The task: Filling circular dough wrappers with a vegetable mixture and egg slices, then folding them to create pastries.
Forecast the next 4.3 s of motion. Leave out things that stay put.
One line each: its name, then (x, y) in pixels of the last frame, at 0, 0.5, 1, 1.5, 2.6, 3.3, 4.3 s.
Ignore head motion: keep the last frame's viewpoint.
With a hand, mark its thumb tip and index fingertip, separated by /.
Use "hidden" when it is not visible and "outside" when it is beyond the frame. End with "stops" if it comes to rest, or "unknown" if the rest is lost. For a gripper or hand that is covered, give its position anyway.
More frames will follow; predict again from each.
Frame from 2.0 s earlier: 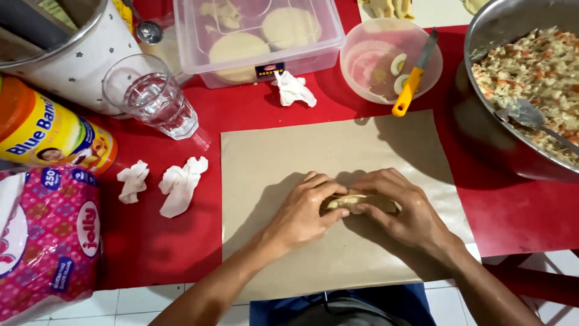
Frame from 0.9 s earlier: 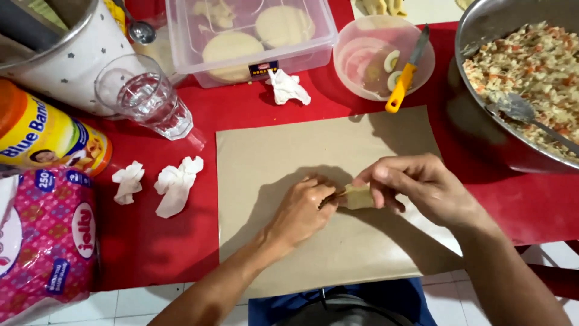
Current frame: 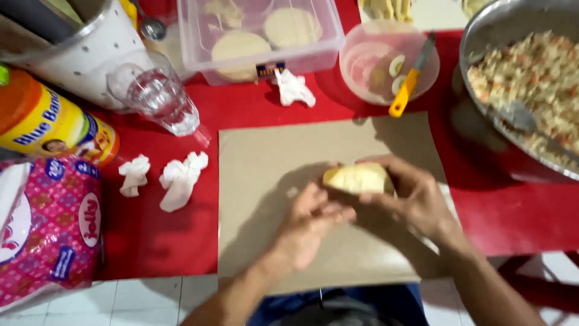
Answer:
folded filled pastry: (358, 179) (359, 206) (358, 209) (356, 211) (346, 210) (333, 215) (333, 201)
left hand: (353, 211)/(338, 174) (369, 220)/(374, 204) (367, 224)/(370, 214) (365, 225)/(371, 209) (359, 228)/(356, 192) (357, 229)/(356, 216) (345, 216)/(341, 181)
right hand: (361, 202)/(360, 170) (363, 202)/(359, 189) (354, 211)/(355, 201) (355, 214)/(348, 201) (368, 217)/(366, 196) (346, 217)/(340, 202) (381, 210)/(375, 193)

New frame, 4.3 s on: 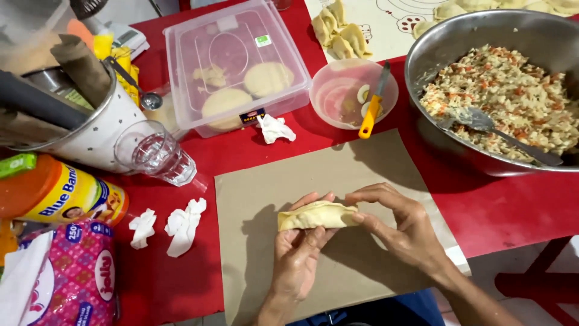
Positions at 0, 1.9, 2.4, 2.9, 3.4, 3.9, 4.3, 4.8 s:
folded filled pastry: (317, 216) (376, 33) (379, 33) (362, 23) stops
clear plastic container lid: (235, 63) (235, 63) (235, 63) (235, 63) (232, 62) (224, 52) (218, 43) (215, 40)
left hand: (323, 227)/(317, 196) (378, 27)/(358, 9) (379, 10)/outside (291, 25)/outside (244, 117)/(244, 106) (234, 99)/(236, 94) (225, 84)/(221, 74) (228, 81)/(222, 74)

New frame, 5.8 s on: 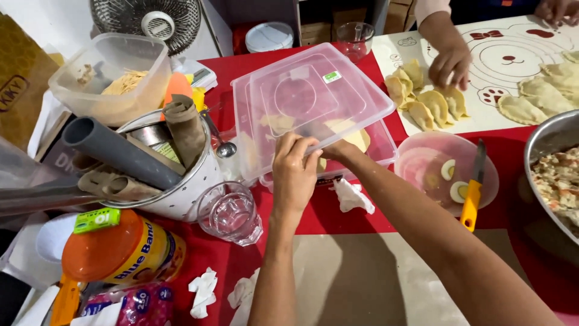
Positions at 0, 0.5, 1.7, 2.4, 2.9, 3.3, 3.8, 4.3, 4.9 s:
clear plastic container lid: (308, 104) (307, 104) (304, 125) stops
round dough wrapper: (320, 161) (319, 159) outside (441, 320) stops
left hand: (320, 150)/(316, 146) (321, 150)/(316, 144) outside (400, 281)/(392, 268) outside (565, 241)/(577, 239) (567, 212)/outside (547, 214)/(569, 232) (543, 227)/(558, 239)
right hand: (294, 133)/(293, 128) (298, 133)/(299, 123) outside/(458, 314) outside outside outside outside outside outside

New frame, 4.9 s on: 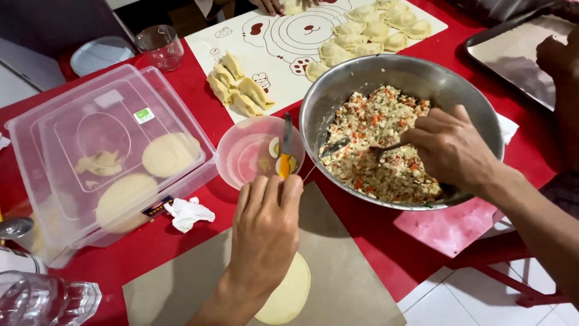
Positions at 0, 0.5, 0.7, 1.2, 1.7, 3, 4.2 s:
large metal spoon: (391, 148) (406, 159) (412, 153) (317, 243) (290, 256) (303, 274) (334, 128)
slim metal spoon: (320, 157) (311, 164) (310, 183) (251, 296) (245, 299) (245, 306) hidden
left hand: (281, 186)/(293, 192) (279, 205)/(272, 220) (275, 229)/(269, 239) outside outside outside unknown
right hand: (423, 134)/(405, 148) (431, 156)/(421, 155) (443, 150)/(431, 148) (344, 232)/(333, 235) (324, 235)/(308, 249) (339, 284)/(332, 278) (353, 122)/(356, 123)

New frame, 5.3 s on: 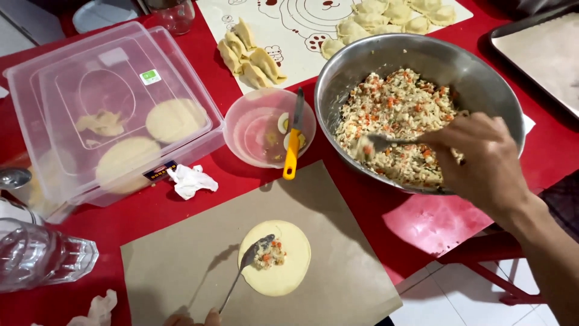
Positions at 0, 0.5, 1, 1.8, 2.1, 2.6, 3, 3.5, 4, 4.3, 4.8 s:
large metal spoon: (398, 141) (436, 170) (419, 151) (295, 239) (304, 232) (310, 234) (317, 231) (309, 232) stops
slim metal spoon: hidden hidden (247, 269) (244, 283) (249, 284) (259, 289) (228, 266) (238, 278) (249, 281) (248, 284) (255, 281)
right hand: (437, 137)/(420, 142) (478, 161)/(468, 165) (463, 161)/(455, 148) (336, 232)/(320, 237) (342, 223)/(337, 232) (347, 223)/(334, 224) (355, 224)/(343, 221) (343, 224)/(331, 224) (345, 224)/(335, 220) stops

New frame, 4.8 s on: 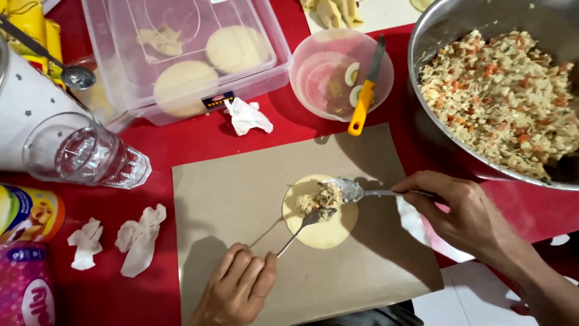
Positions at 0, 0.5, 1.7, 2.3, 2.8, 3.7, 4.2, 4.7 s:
large metal spoon: (365, 192) (357, 195) hidden (348, 192) (340, 192) (355, 196) (359, 198) hidden
slim metal spoon: (301, 228) (297, 231) (453, 112) (429, 105) stops
left hand: (267, 260)/(272, 257) (261, 264)/(267, 262) (438, 106)/(447, 91) (293, 182)/(288, 142) (301, 241)/(283, 175) (307, 242)/(294, 182) (308, 239)/(291, 187) (405, 151)/(403, 130)

